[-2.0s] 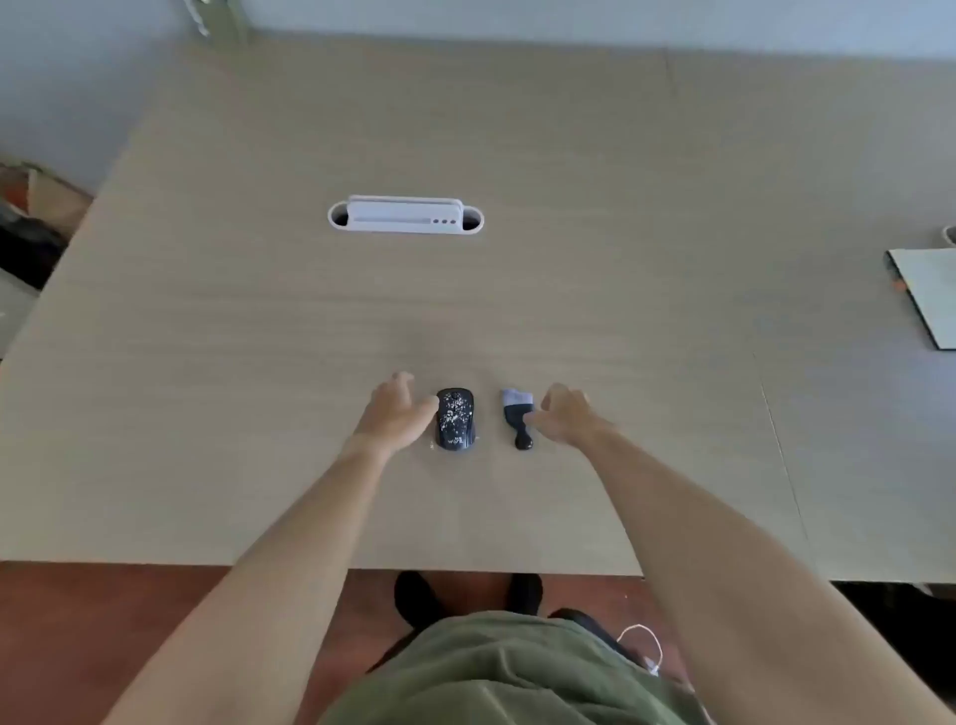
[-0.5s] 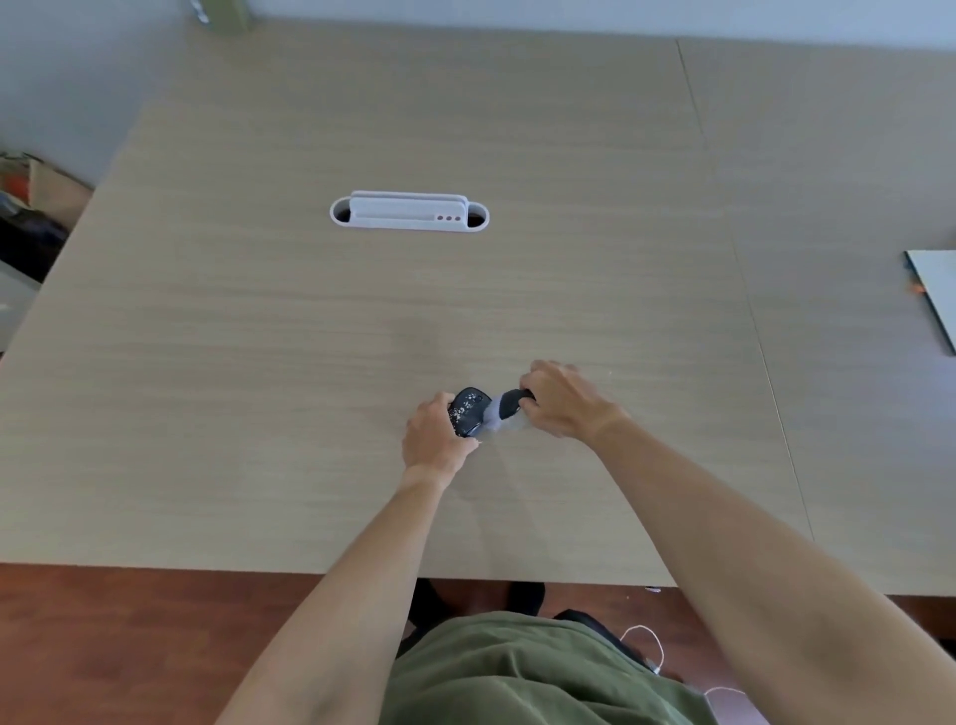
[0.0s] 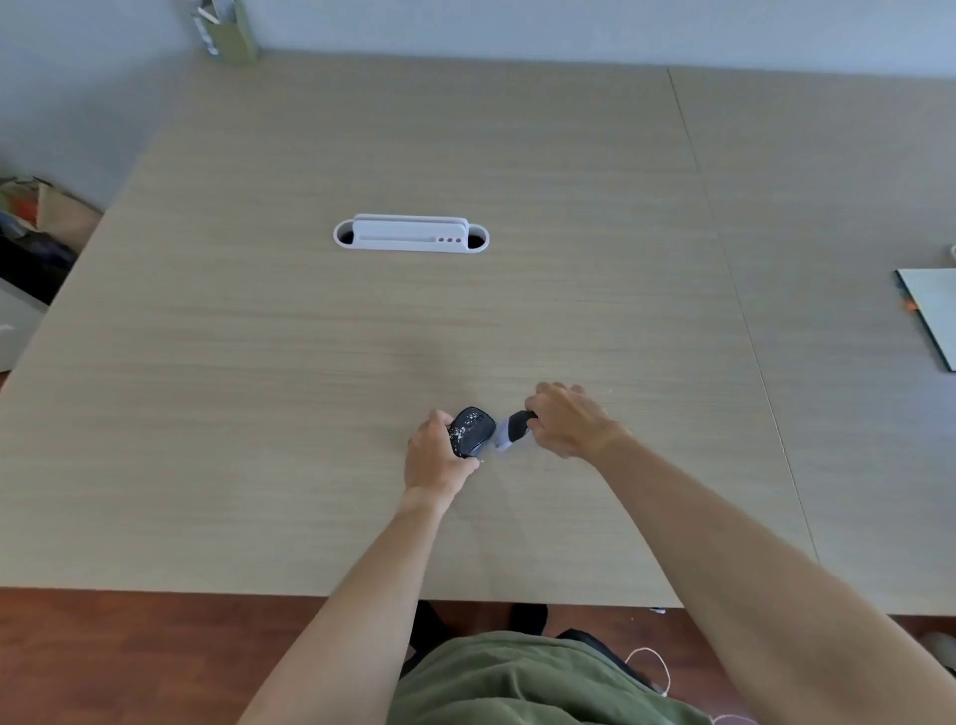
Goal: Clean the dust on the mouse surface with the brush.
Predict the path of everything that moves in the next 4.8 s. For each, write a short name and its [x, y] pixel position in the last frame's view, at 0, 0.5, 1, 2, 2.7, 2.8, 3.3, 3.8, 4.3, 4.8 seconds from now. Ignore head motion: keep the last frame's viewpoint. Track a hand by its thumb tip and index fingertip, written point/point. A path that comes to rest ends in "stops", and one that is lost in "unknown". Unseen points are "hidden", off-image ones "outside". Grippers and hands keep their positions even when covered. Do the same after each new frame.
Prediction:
small black-handled brush: [517, 428] [515, 430] [519, 433] [481, 433] [489, 437] [502, 432] [494, 432] [485, 435] stops
left hand: [477, 463]/[453, 432] [462, 465]/[452, 433] [456, 467]/[460, 421] [450, 469]/[457, 422] [476, 472]/[444, 444] [477, 473]/[444, 444] [482, 464]/[459, 409] [444, 471]/[455, 408] [439, 456]/[452, 413] [448, 464]/[484, 414]
right hand: [539, 416]/[540, 421] [531, 414]/[531, 414] [536, 419]/[534, 414] [498, 417]/[498, 416] [511, 427]/[510, 424] [527, 423]/[522, 419] [514, 424]/[513, 422] [501, 424]/[508, 428] stops

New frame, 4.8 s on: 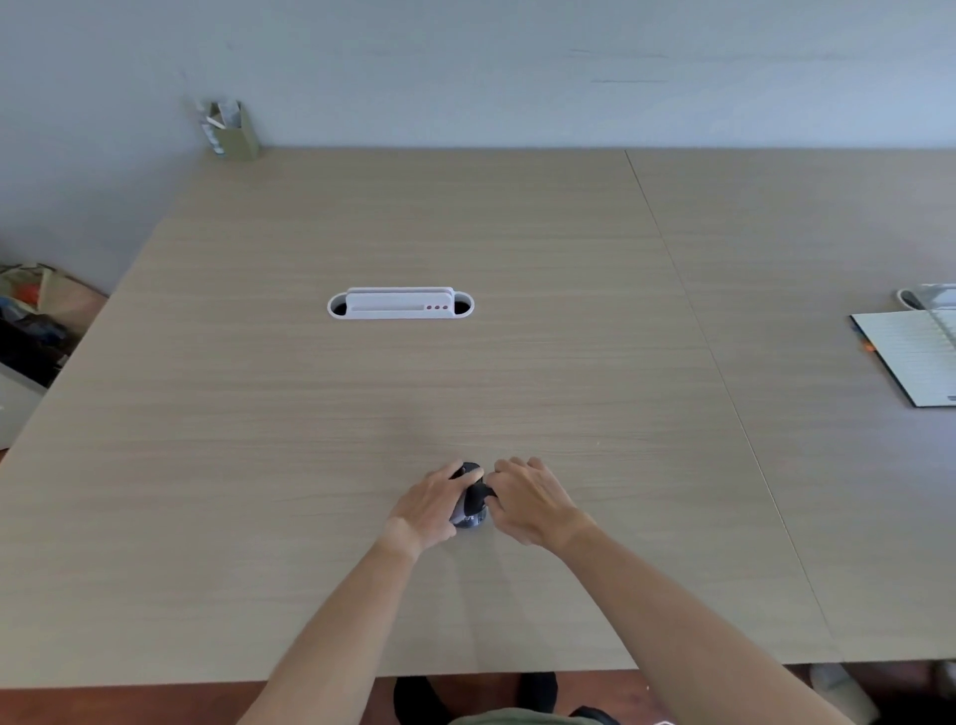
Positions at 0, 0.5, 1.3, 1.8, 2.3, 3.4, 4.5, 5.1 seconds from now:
small black-handled brush: [476, 498] [482, 499] [516, 495] [516, 501] [505, 504] [511, 486] [516, 488] [502, 484]
left hand: [443, 527]/[477, 473] [440, 505]/[469, 470] [450, 520]/[459, 481] [442, 516]/[461, 479] [440, 513]/[459, 483] [473, 533]/[446, 499] [450, 523]/[450, 483] [439, 504]/[460, 471]
right hand: [493, 489]/[500, 493] [502, 492]/[510, 498] [538, 488]/[537, 494] [536, 489]/[538, 494] [525, 492]/[527, 495] [531, 481]/[534, 484] [541, 478]/[545, 488] [526, 474]/[531, 483]

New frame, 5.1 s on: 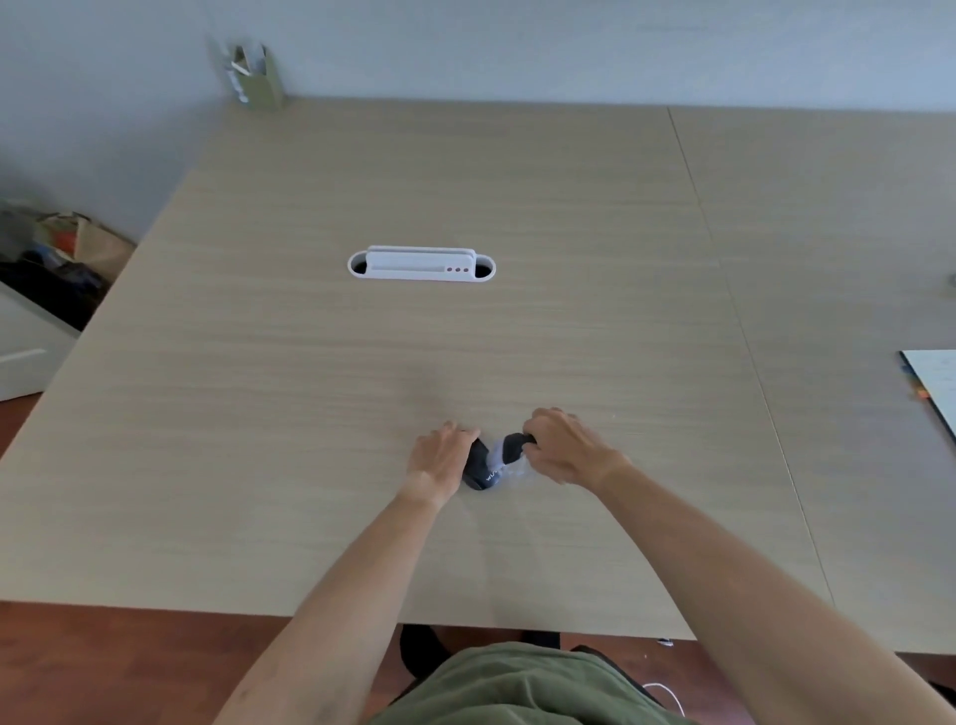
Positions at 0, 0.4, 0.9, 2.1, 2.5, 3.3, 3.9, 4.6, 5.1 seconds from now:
small black-handled brush: [512, 448] [517, 450] [523, 451] [490, 444] [492, 439] [534, 442] [507, 421] [500, 450] [513, 458]
left hand: [449, 464]/[472, 434] [493, 484]/[477, 429] [482, 491]/[474, 441] [494, 491]/[469, 438] [482, 491]/[463, 456] [471, 497]/[476, 468] [450, 485]/[476, 464] [452, 488]/[469, 467] [452, 492]/[467, 470]
right hand: [538, 441]/[542, 450] [541, 441]/[547, 452] [548, 449]/[556, 457] [515, 439]/[523, 451] [521, 433]/[527, 442] [560, 433]/[558, 439] [532, 408]/[527, 409] [525, 444]/[527, 451] [541, 449]/[537, 453]

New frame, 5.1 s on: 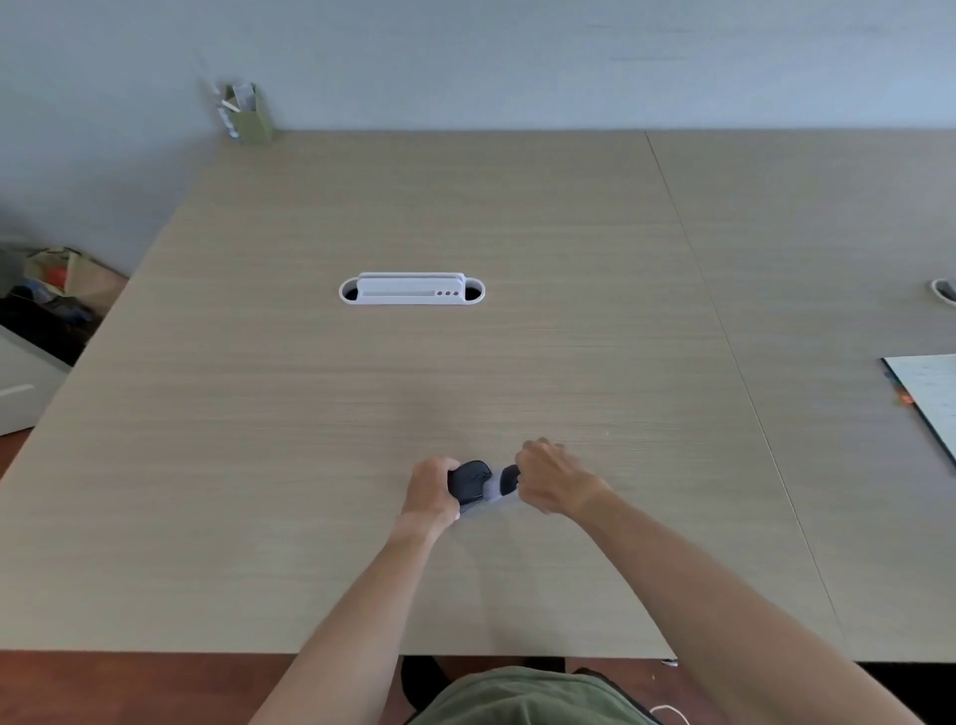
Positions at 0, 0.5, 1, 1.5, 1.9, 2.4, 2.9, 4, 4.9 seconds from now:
small black-handled brush: [508, 480] [512, 467] [508, 455] [495, 485] [496, 481] [480, 507] [478, 491] [500, 482] [492, 508]
left hand: [448, 517]/[463, 494] [446, 513]/[460, 492] [441, 514]/[467, 489] [448, 518]/[451, 488] [450, 526]/[445, 494] [457, 527]/[447, 473] [443, 533]/[445, 475] [450, 513]/[455, 468] [440, 504]/[456, 478]
right hand: [535, 471]/[532, 475] [534, 456]/[531, 460] [530, 449]/[528, 450] [515, 477]/[516, 480] [517, 480]/[520, 483] [503, 507]/[510, 513] [502, 496]/[507, 501] [518, 483]/[525, 489] [515, 508]/[521, 513]

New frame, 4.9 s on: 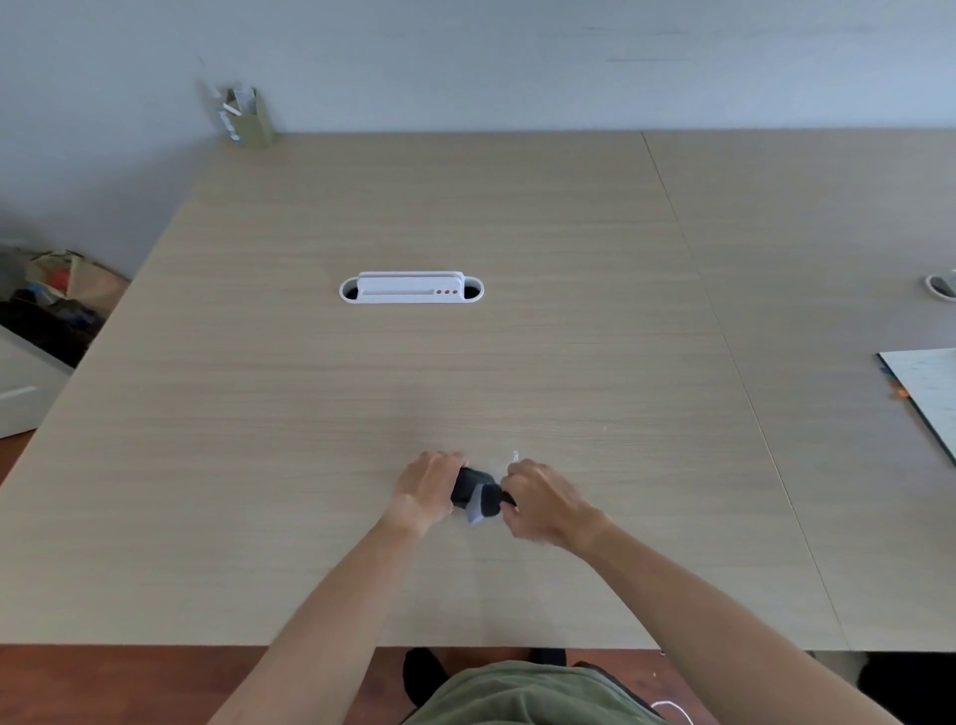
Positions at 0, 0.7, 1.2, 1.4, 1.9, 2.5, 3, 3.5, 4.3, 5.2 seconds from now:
small black-handled brush: [491, 501] [486, 482] [466, 484] [507, 462] [505, 461] [487, 478] [493, 469] [502, 473] [508, 474] [514, 492]
left hand: [440, 497]/[456, 473] [467, 512]/[451, 478] [464, 508]/[447, 478] [466, 505]/[440, 478] [460, 507]/[437, 475] [468, 509]/[464, 452] [439, 509]/[469, 451] [444, 513]/[454, 450] [451, 520]/[439, 461] [450, 507]/[458, 474]
right hand: [513, 500]/[520, 505] [510, 487]/[514, 488] [488, 483]/[494, 489] [526, 463]/[528, 467] [525, 470]/[525, 474] [505, 479]/[512, 486] [510, 473]/[514, 477] [517, 479]/[522, 484] [526, 475]/[531, 479] [536, 491]/[537, 500]

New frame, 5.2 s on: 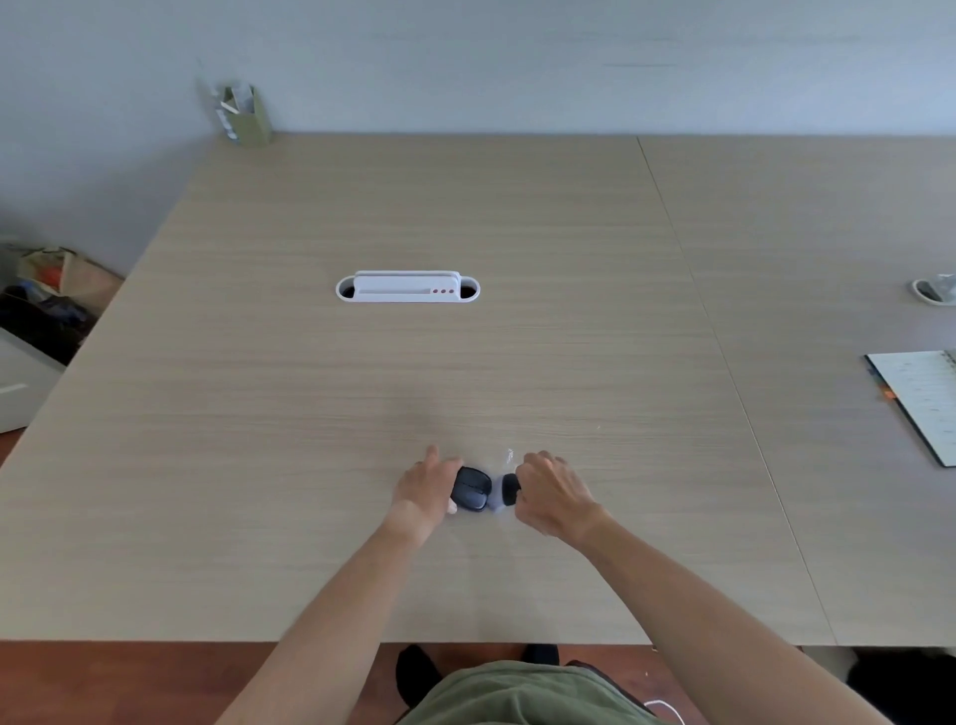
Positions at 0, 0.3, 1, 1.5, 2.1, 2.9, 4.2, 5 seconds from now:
small black-handled brush: [509, 489] [472, 485] [506, 475] [496, 476] [475, 497] [478, 491] [503, 483] [479, 470]
left hand: [445, 504]/[453, 471] [443, 499]/[451, 472] [441, 503]/[437, 478] [441, 505]/[432, 480] [462, 511]/[444, 453] [455, 534]/[451, 461] [462, 530]/[469, 465] [460, 532]/[461, 468]
right hand: [531, 488]/[532, 496] [496, 487]/[502, 489] [526, 478]/[523, 481] [522, 486]/[521, 488] [495, 497]/[502, 507] [507, 490]/[518, 496] [522, 482]/[524, 488] [494, 479]/[503, 482]

